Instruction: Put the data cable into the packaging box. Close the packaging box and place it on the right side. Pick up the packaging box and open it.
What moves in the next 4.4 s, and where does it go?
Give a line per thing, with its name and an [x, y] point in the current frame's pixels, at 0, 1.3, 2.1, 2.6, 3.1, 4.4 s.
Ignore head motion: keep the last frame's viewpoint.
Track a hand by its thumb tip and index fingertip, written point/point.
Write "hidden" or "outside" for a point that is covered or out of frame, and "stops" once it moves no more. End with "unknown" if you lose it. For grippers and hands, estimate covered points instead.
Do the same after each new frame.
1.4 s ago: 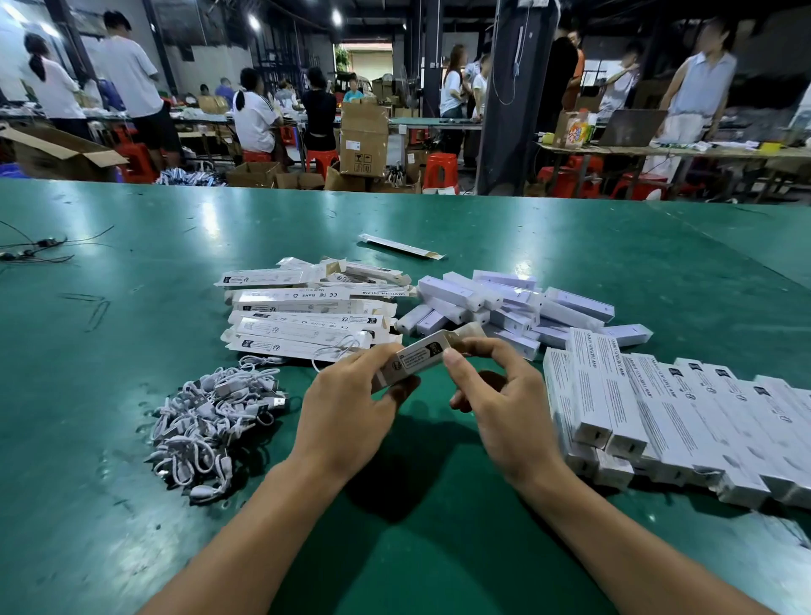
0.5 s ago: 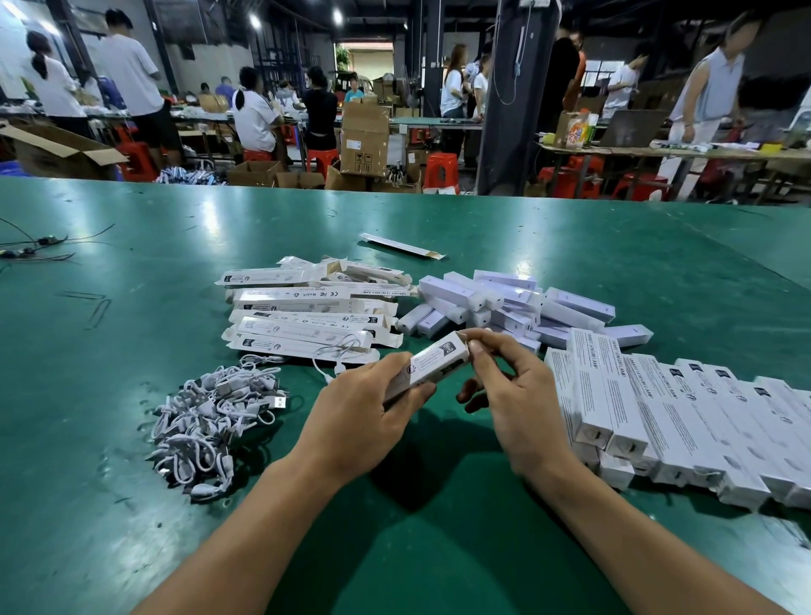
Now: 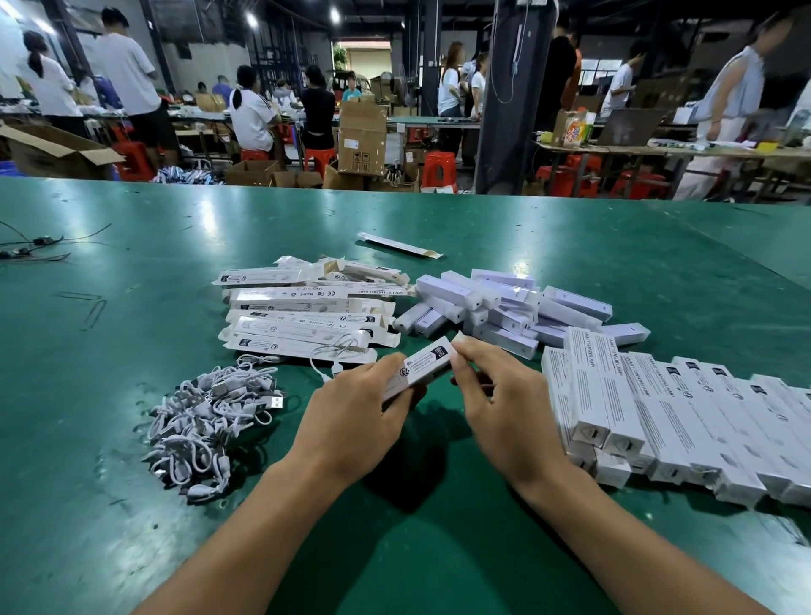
white printed packaging box: [417, 368] [414, 385] [496, 431] [533, 399] stops
white printed packaging box: [300, 332] [300, 332] [300, 332] [300, 332] [299, 332] [366, 337]
left hand: [417, 382]/[410, 356] [414, 389]/[415, 358] [432, 403]/[439, 391] [417, 409]/[425, 398] [361, 372]/[365, 355] [351, 331]/[393, 342]
right hand: [457, 359]/[453, 337] [447, 367]/[443, 359] [462, 359]/[462, 328] [456, 380]/[455, 382] [370, 343]/[378, 327] [385, 403]/[390, 374]

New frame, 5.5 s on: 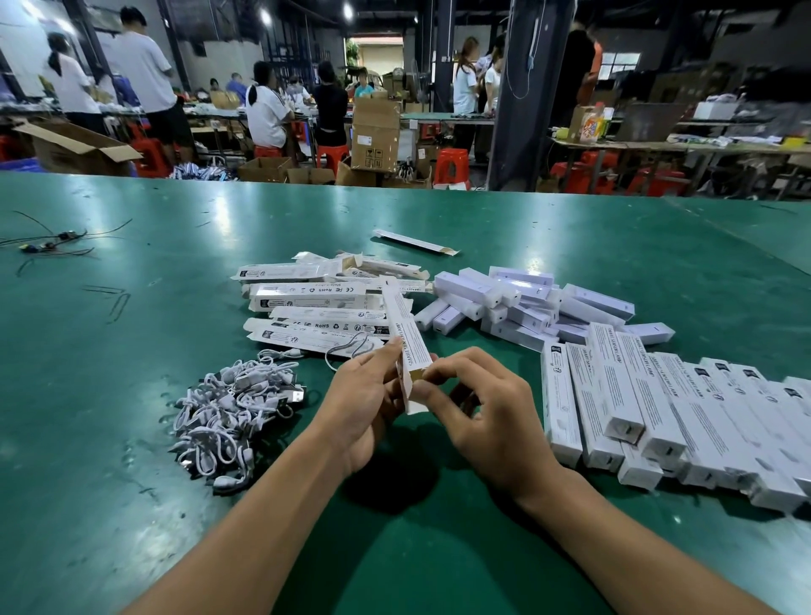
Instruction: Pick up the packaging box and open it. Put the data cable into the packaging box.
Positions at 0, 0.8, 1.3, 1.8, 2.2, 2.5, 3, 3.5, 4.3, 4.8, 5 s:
white printed packaging box: [405, 337] [416, 342] [408, 342] [396, 317] [400, 319] [406, 322] [401, 320] [422, 333] [426, 347] stops
lavender rectangular device: hidden hidden hidden hidden hidden hidden hidden [508, 283] [518, 288] [511, 312] [508, 314]
left hand: [401, 337]/[425, 352] [415, 338]/[433, 354] [398, 336]/[422, 351] [400, 332]/[420, 339] [403, 334]/[421, 340] [404, 337]/[420, 341] [413, 349]/[425, 355] [425, 359]/[402, 351] [414, 367]/[395, 363] [417, 372]/[397, 368] [420, 376]/[399, 368]
right hand: [415, 387]/[426, 383] [428, 381]/[435, 379] [428, 407]/[405, 369] [427, 369]/[437, 364] [428, 371]/[440, 358] [426, 370]/[438, 355] [425, 366]/[427, 350] [491, 297]/[500, 275] [562, 268]/[541, 279] [553, 293]/[528, 308] [552, 292]/[529, 305]

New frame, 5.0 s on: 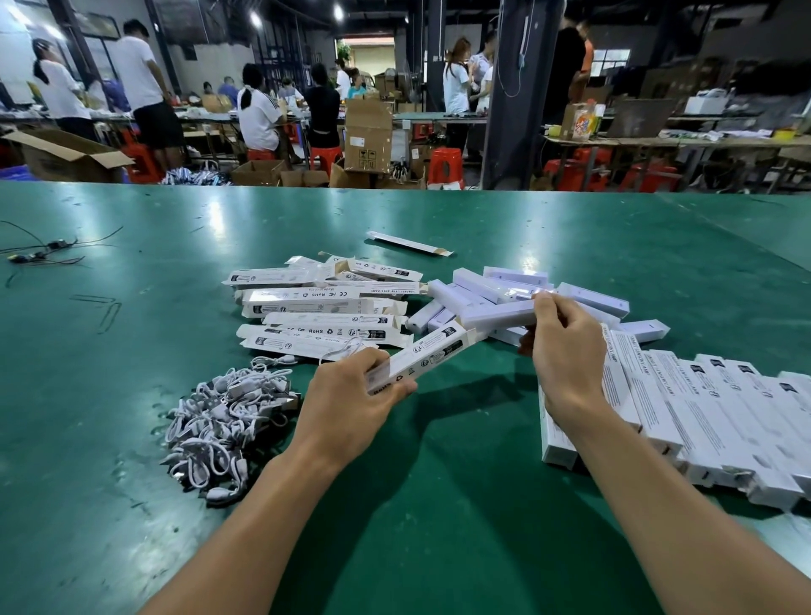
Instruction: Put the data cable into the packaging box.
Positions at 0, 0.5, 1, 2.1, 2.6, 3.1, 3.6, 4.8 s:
white printed packaging box: [417, 355] [413, 357] [427, 353] [459, 325] [444, 319] [338, 291] [381, 315] [377, 345]
lavender rectangular device: [502, 316] [494, 322] [473, 322] hidden hidden hidden hidden hidden
coiled white data cable: hidden hidden hidden hidden hidden [389, 377] [435, 370] [426, 365]
left hand: [415, 380]/[394, 373] [414, 381]/[395, 371] [420, 377]/[399, 366] [422, 368]/[413, 346] [408, 360]/[395, 344] [364, 315]/[349, 328] [412, 351]/[396, 355] [422, 360]/[411, 354]
right hand: [545, 292]/[523, 306] [541, 292]/[517, 312] [474, 301]/[469, 328] unknown

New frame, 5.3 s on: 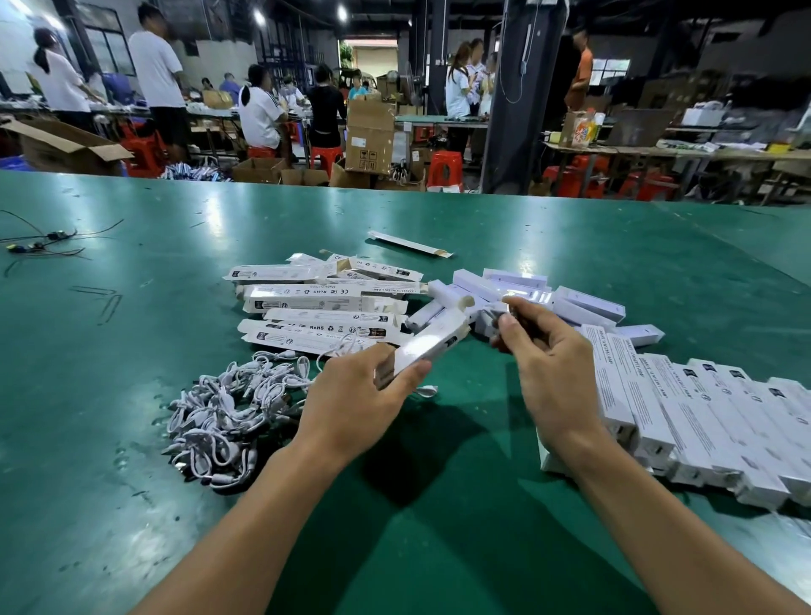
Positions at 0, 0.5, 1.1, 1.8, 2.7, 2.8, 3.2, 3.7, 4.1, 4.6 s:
white printed packaging box: [424, 345] [434, 353] [433, 354] [433, 353] [435, 354] [435, 354] [426, 384] stops
left hand: [426, 357]/[373, 386] [440, 380]/[376, 396] [436, 367]/[419, 399] [436, 363]/[416, 397] [436, 362]/[415, 395] [437, 361]/[415, 395] [448, 355]/[446, 388] [445, 360]/[452, 391] [439, 355]/[446, 392] [440, 352]/[443, 391]
right hand: [502, 318]/[503, 297] [481, 342]/[490, 316] [469, 340]/[466, 328] [475, 340]/[469, 315] [479, 332]/[478, 315] [478, 332]/[480, 316] [490, 325]/[482, 297] [488, 332]/[475, 330] [479, 331]/[465, 321] [489, 331]/[481, 310]

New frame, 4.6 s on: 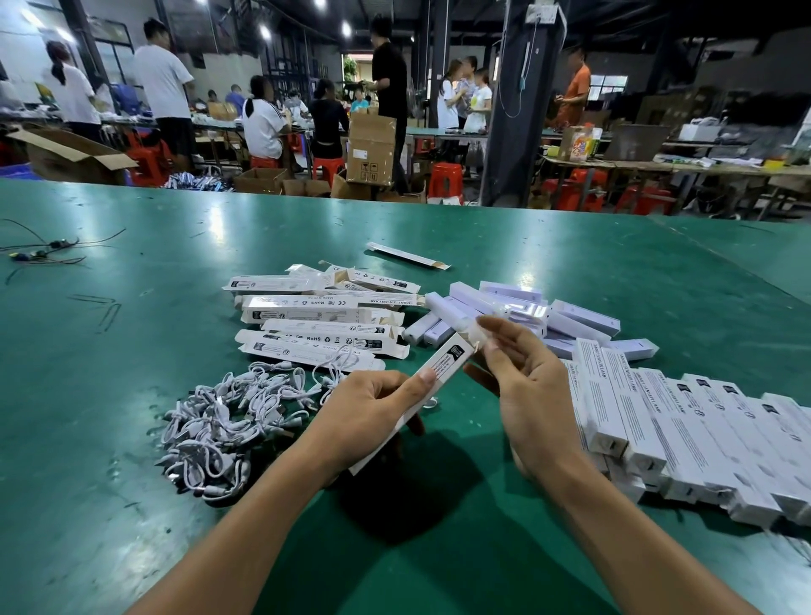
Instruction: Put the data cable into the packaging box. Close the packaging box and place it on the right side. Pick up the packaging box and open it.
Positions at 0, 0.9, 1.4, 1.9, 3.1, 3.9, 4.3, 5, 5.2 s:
white printed packaging box: [416, 398] [416, 401] [419, 400] [415, 401] [443, 372] [570, 443] [564, 412] stops
white printed packaging box: [309, 350] [309, 350] [309, 350] [309, 350] [309, 350] [309, 350] [309, 350] [316, 329] [312, 328]
left hand: [432, 366]/[436, 404] [432, 369]/[433, 405] [441, 370]/[441, 400] [436, 373]/[432, 410] [455, 388]/[452, 388] [449, 411]/[449, 418] [413, 395]/[406, 398] [342, 348]/[358, 372] [353, 327]/[378, 348]
right hand: [482, 344]/[474, 324] [480, 338]/[461, 343] [469, 351]/[473, 316] [471, 345]/[468, 339] [434, 353]/[472, 297] [520, 356]/[526, 343] [426, 385]/[416, 384] [369, 336]/[374, 326] [387, 349]/[381, 335]

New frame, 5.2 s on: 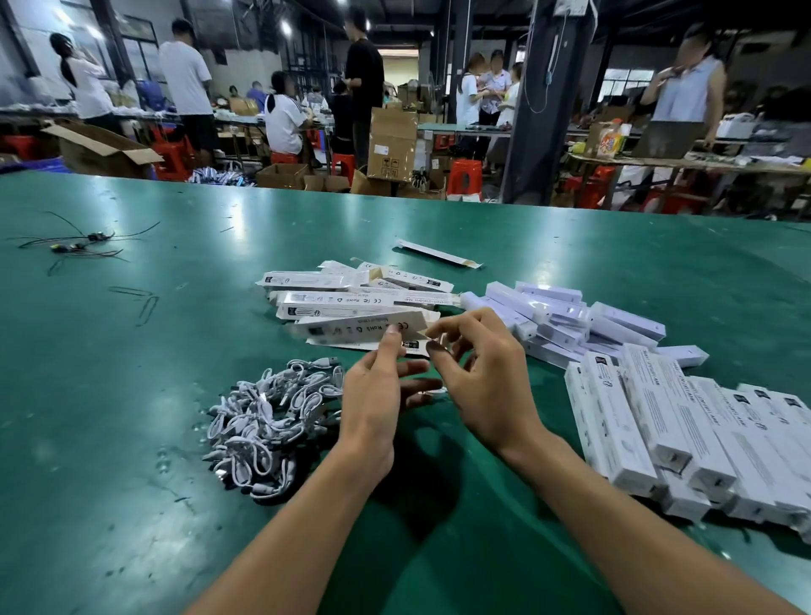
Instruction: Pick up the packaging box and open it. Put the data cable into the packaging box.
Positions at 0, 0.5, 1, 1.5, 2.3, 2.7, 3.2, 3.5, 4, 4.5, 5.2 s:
white printed packaging box: [366, 328] [419, 335] [426, 323] [424, 337] [442, 342] [446, 342] [450, 349] [443, 343] [448, 335] [457, 344] [460, 351]
lavender rectangular device: [514, 299] [514, 299] [514, 299] [514, 299] [514, 299] [514, 299] [514, 299] [514, 299] [514, 299] [511, 295] [517, 275]
left hand: [398, 327]/[421, 349] [435, 336]/[460, 357] [460, 353]/[464, 351] [440, 335]/[459, 356] [460, 343]/[468, 371] [459, 341]/[455, 365] [469, 357]/[477, 383] [445, 339]/[453, 363] [435, 379]/[423, 363] [455, 376]/[429, 382] [442, 377]/[420, 393]
right hand: [432, 351]/[428, 336] [451, 390]/[475, 382] [481, 377]/[489, 383] [468, 395]/[464, 371] [478, 384]/[477, 368] [481, 381]/[478, 370] [476, 384]/[469, 367] [472, 385]/[463, 377] [495, 384]/[505, 359] [506, 332]/[511, 321] [555, 275]/[546, 273]

